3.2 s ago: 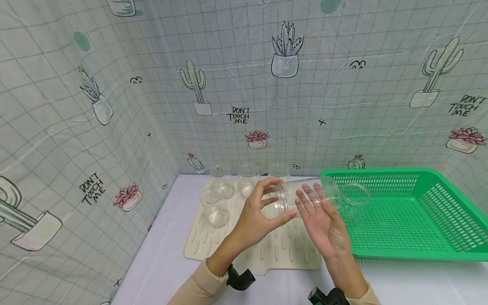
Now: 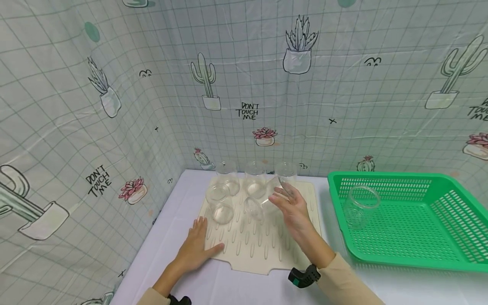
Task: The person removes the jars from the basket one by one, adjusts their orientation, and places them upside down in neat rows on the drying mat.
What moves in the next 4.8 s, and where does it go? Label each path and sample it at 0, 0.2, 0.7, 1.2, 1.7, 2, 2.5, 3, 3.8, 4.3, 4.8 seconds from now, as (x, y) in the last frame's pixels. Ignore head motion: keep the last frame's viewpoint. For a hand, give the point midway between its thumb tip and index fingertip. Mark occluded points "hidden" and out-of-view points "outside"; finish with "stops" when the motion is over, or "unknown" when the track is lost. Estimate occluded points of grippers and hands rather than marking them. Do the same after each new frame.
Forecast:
clear plastic jar: (269, 197) (267, 199) (259, 202) (253, 203) (252, 204) stops
right hand: (279, 189) (272, 189) (259, 191) (252, 194) (249, 195) (248, 195) (247, 197) (248, 198) (260, 181) (279, 170) (311, 164)

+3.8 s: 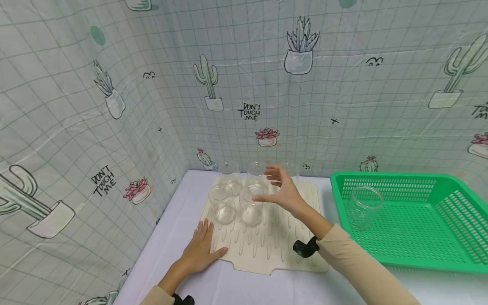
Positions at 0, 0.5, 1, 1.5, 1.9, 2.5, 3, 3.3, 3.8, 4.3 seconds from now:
right hand: (262, 181) (281, 171) (313, 164) (351, 161) (367, 167) (369, 185) (366, 195) (364, 201) (362, 203) (360, 203)

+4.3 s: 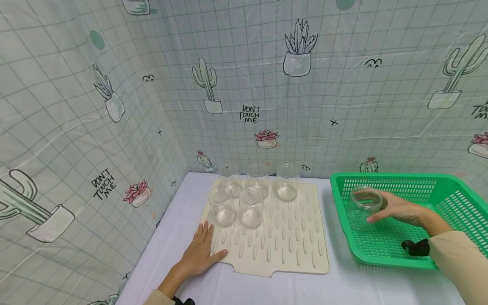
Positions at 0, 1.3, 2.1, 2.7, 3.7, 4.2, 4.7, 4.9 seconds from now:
clear plastic jar: (364, 208) (383, 199) (377, 198) (368, 202) (346, 205) (333, 202) (324, 199) (321, 199)
right hand: (361, 204) (378, 196) (373, 201) (361, 205) (343, 207) (330, 203) (320, 200) (317, 198)

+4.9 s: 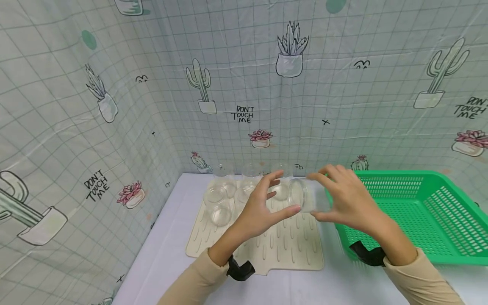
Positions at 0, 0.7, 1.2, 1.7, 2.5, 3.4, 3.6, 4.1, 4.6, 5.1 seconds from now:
left hand: (291, 187) (302, 189) (302, 190) (299, 189) (300, 188) (302, 191) (301, 191) (296, 190) (271, 183) (240, 182)
right hand: (310, 196) (306, 195) (304, 200) (321, 187) (335, 185) (329, 189) (328, 189) (328, 187) stops

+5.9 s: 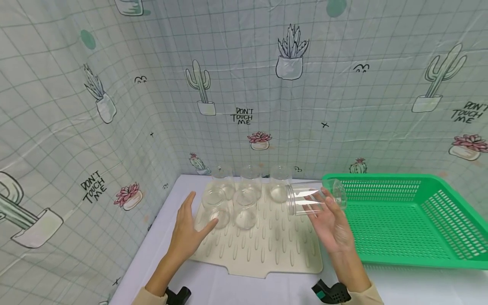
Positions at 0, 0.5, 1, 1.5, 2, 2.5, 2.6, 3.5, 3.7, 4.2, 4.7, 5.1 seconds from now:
clear plastic jar: (316, 197) (313, 198) (308, 200) (304, 201) (296, 203) (288, 208) (287, 209) (281, 208) (279, 208) (277, 208) stops
left hand: (208, 204) (206, 219) (212, 233) (215, 237) (215, 237) unknown
right hand: (324, 191) (320, 193) (314, 195) (312, 195) (301, 195) (290, 197) (288, 198) (280, 200) (278, 200) stops

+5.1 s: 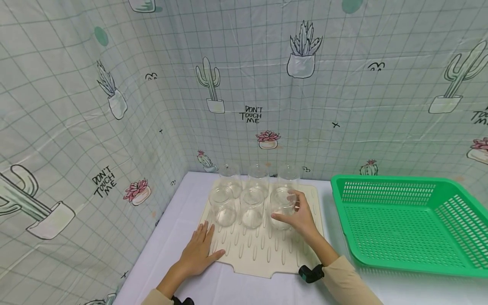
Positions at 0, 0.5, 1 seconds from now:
right hand: (282, 201) (290, 207) (297, 217)

